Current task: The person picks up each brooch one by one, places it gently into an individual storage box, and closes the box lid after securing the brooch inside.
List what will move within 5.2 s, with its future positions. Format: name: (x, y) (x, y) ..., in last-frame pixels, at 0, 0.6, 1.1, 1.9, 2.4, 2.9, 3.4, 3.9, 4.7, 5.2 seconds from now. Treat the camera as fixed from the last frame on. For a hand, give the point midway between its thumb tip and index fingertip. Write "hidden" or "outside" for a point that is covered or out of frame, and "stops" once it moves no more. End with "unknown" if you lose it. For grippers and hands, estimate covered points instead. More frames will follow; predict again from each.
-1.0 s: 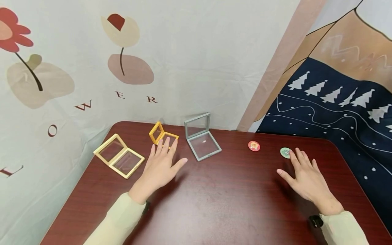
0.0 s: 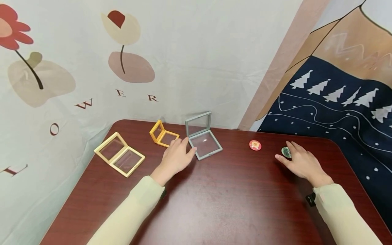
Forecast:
gray display box: (202, 137) (202, 137) (202, 137) (202, 137) (202, 138) (203, 140) (204, 144) (206, 149) (211, 157) (214, 161)
green round brooch: (287, 152) (287, 152) (287, 152) (287, 150) (287, 146) (285, 145) (279, 147) (270, 149) (252, 153) (244, 158)
left hand: (187, 143) (187, 152) (189, 152) (188, 151) (188, 152) (187, 154) (187, 159) (189, 163) (190, 170) (191, 173)
right hand: (277, 149) (281, 151) (281, 152) (282, 153) (282, 146) (280, 145) (273, 147) (264, 149) (245, 152) (237, 157)

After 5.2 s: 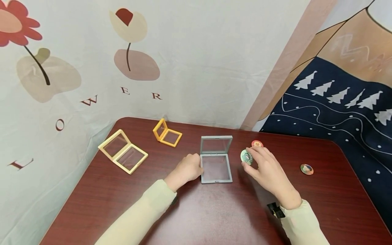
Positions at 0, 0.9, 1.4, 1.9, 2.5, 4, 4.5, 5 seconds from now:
gray display box: (216, 160) (220, 167) (222, 170) (224, 173) (224, 173) (224, 176) (223, 180) (223, 181)
green round brooch: (247, 157) (230, 168) (226, 175) (223, 179) stops
left hand: (194, 171) (197, 178) (199, 180) (200, 182) stops
right hand: (240, 157) (223, 169) (218, 176) (217, 180) (216, 181) (237, 160) (237, 173) (233, 185)

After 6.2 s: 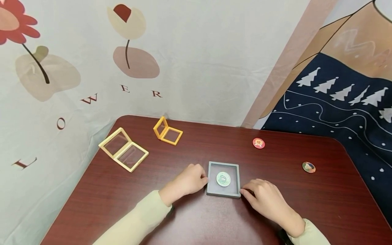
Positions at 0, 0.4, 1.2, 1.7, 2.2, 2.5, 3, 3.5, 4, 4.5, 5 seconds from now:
gray display box: (224, 180) (224, 179) (224, 180) (227, 181) (235, 182) (240, 182) (249, 182) (254, 182) (260, 181) (265, 182) (265, 182)
green round brooch: (224, 179) (224, 179) (224, 179) (226, 180) (235, 182) (240, 182) (249, 181) (253, 181) (259, 181) (264, 181) (265, 181)
left hand: (201, 184) (202, 187) (201, 188) (200, 181) (185, 173) (173, 165) (149, 156) (131, 153) (116, 162) (116, 167) (115, 168)
right hand: (236, 193) (237, 195) (238, 194) (242, 192) (252, 194) (257, 195) (266, 195) (271, 195) (276, 196) (281, 196) (283, 191)

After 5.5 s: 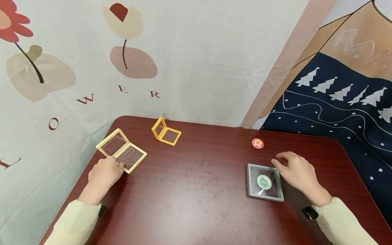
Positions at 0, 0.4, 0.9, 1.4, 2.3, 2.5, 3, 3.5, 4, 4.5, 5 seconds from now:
pale yellow display box: (122, 151) (122, 152) (123, 154) (126, 157) (133, 161) (136, 162) (141, 163) (145, 164) (151, 165) (154, 167) (158, 168)
red round brooch: (258, 144) (258, 144) (257, 143) (257, 142) (259, 139) (259, 138) (255, 138) (246, 139) (237, 142) (226, 145) (215, 152)
left hand: (112, 169) (112, 170) (113, 173) (115, 174) (120, 179) (123, 179) (127, 181) (131, 181) (134, 181) (138, 182) (142, 182)
right hand: (270, 159) (259, 146) (253, 141) (251, 142) (253, 139) (253, 137) (249, 137) (240, 138) (230, 141) (218, 145) (207, 152)

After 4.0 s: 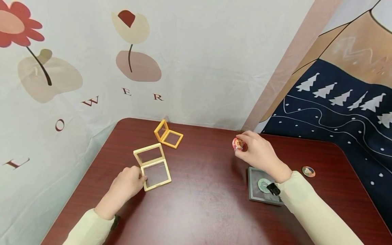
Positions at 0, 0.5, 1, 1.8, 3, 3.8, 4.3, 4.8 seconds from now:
pale yellow display box: (153, 167) (156, 168) (160, 169) (164, 173) (170, 175) stops
red round brooch: (238, 144) (228, 148) (216, 154) (192, 168) (171, 182) stops
left hand: (137, 182) (140, 183) (145, 183) (148, 187) (151, 186) stops
right hand: (231, 143) (220, 147) (209, 154) (184, 168) (165, 184) (170, 170) (176, 154) (175, 159)

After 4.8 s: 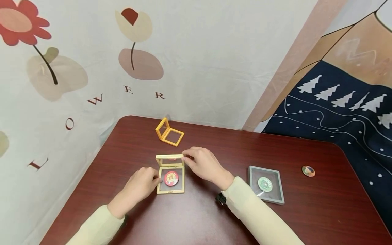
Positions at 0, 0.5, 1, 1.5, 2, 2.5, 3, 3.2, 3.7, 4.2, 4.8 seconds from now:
right hand: (176, 158) (175, 166) (176, 175) (174, 182) (173, 188) (173, 191) (174, 193) (173, 193) (175, 193) (193, 173) (234, 160)

